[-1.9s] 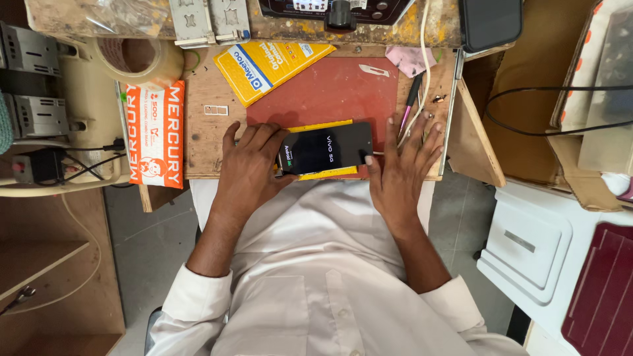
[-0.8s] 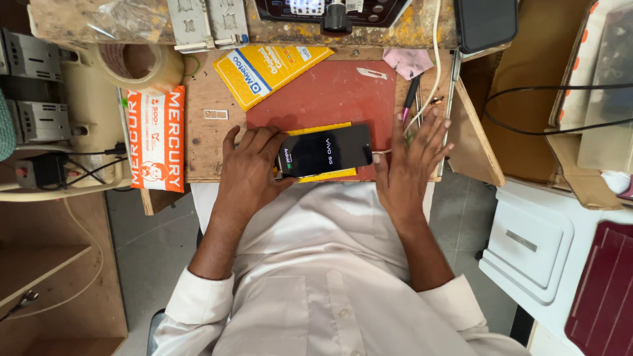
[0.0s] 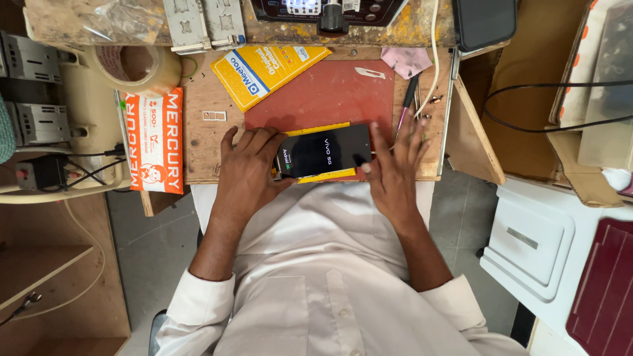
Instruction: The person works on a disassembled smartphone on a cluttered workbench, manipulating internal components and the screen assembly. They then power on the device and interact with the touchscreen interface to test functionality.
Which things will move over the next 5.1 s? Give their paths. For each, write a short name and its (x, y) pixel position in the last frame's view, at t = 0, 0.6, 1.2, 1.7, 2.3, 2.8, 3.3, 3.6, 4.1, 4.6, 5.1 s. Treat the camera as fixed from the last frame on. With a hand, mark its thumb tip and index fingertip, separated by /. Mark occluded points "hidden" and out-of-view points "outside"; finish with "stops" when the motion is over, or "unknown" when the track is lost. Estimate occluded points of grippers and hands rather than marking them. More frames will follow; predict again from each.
right hand: (364, 159)/(374, 122) (364, 163)/(369, 129) (393, 169)/(403, 153) (349, 186)/(362, 146) (336, 186)/(343, 150) (362, 179)/(389, 143) (367, 181)/(386, 146) (373, 172)/(391, 142) (361, 167)/(367, 163) (354, 170)/(359, 169) (343, 172)/(350, 171)

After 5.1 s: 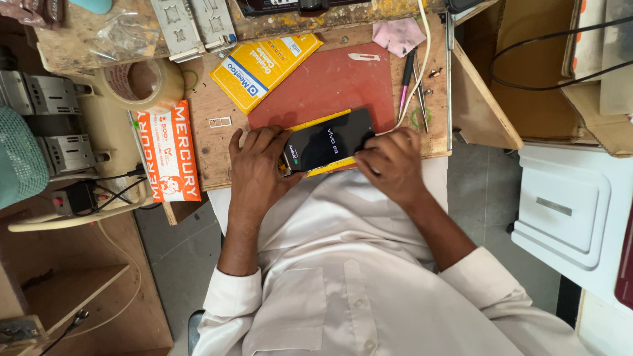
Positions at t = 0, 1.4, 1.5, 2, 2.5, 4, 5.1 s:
right hand: (355, 159)/(361, 156) (364, 152)/(369, 150) (355, 158)/(358, 155) (355, 156)/(358, 153) (366, 150)/(370, 151) (361, 167)/(356, 150) (375, 156)/(391, 128)

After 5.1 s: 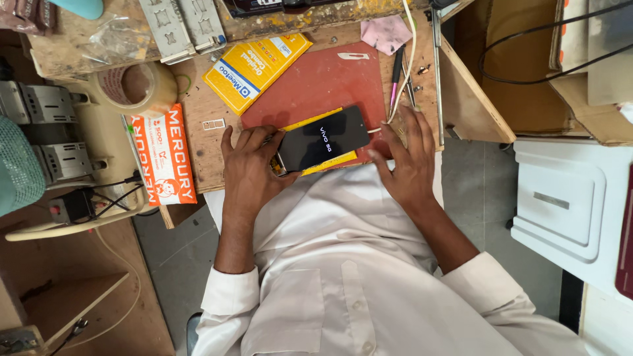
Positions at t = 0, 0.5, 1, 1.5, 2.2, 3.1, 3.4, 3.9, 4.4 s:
left hand: (297, 175)/(283, 134) (295, 177)/(283, 134) (295, 176)/(281, 135) (297, 177)/(283, 133) (298, 179)/(281, 133) (293, 179)/(265, 126) stops
right hand: (369, 153)/(383, 124) (388, 131)/(400, 102) (380, 145)/(377, 143) (335, 182)/(333, 141) (372, 156)/(392, 118) (294, 212)/(286, 165) (311, 199)/(306, 157) (309, 188)/(309, 142) (343, 142)/(366, 97)

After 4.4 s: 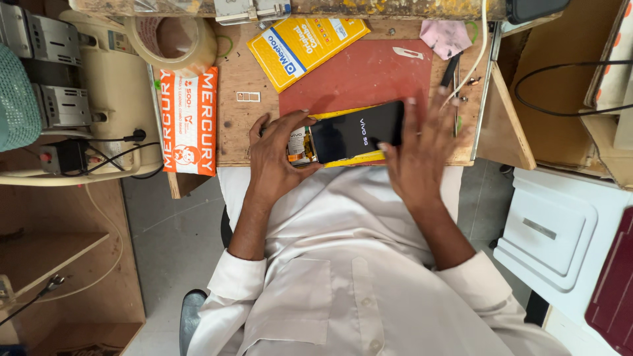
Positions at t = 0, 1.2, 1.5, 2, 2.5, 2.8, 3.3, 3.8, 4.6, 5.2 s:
opened smartphone body: (301, 145) (298, 145) (284, 144) stops
left hand: (323, 168)/(305, 112) (323, 172)/(304, 111) (293, 173)/(270, 142) (251, 278)/(251, 277) (249, 244)/(254, 224) (320, 207)/(324, 170) (324, 207)/(305, 155) (325, 207)/(299, 154) stops
right hand: (377, 139)/(411, 97) (426, 144)/(440, 127) (427, 158)/(430, 165) (395, 162)/(397, 158) (348, 180)/(349, 153) (351, 178)/(354, 152) (352, 185)/(355, 170) (352, 194)/(359, 157) (380, 173)/(404, 133) (377, 165)/(399, 125)

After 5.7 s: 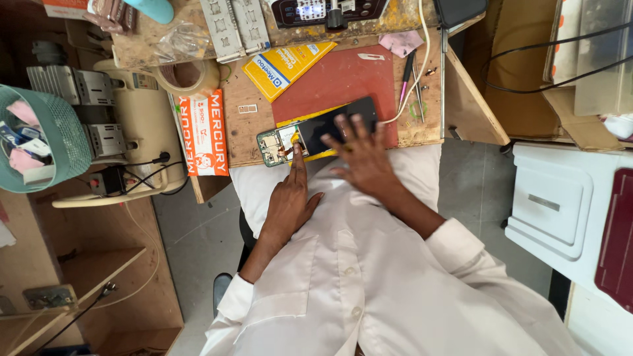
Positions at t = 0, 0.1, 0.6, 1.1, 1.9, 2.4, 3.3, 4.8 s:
left hand: (322, 195)/(293, 149) (321, 195)/(293, 151) (322, 196)/(294, 152) (321, 196)/(294, 151) (321, 196)/(292, 152) (322, 197)/(293, 151) (322, 197)/(293, 152) (269, 226)/(269, 221)
right hand: (328, 171)/(326, 134) (356, 157)/(367, 117) (319, 174)/(314, 133) (315, 164)/(314, 120) (324, 149)/(333, 106) (321, 168)/(323, 127) (354, 153)/(371, 115) (357, 148)/(359, 100)

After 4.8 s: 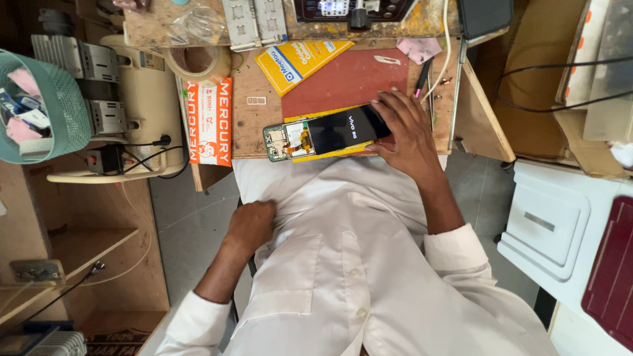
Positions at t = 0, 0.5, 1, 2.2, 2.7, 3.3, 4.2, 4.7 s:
black phone display panel: (349, 129) (344, 129) (332, 133) (334, 132) (334, 132) (343, 126) (346, 105) (346, 105)
opened smartphone body: (290, 140) (285, 140) (280, 142) (283, 140) (283, 140) (296, 155) (312, 149) (313, 148)
left hand: (270, 221)/(270, 216) (257, 250)/(260, 244) (253, 251)/(261, 240) (256, 244)/(263, 236) (282, 167)/(262, 118) (300, 175)/(277, 136) (300, 174)/(303, 168) (300, 171)/(303, 164)
right hand: (367, 150)/(375, 102) (347, 153)/(339, 107) (334, 156)/(325, 115) (378, 142)/(389, 120) (339, 182)/(339, 180) (322, 168)/(323, 172) stops

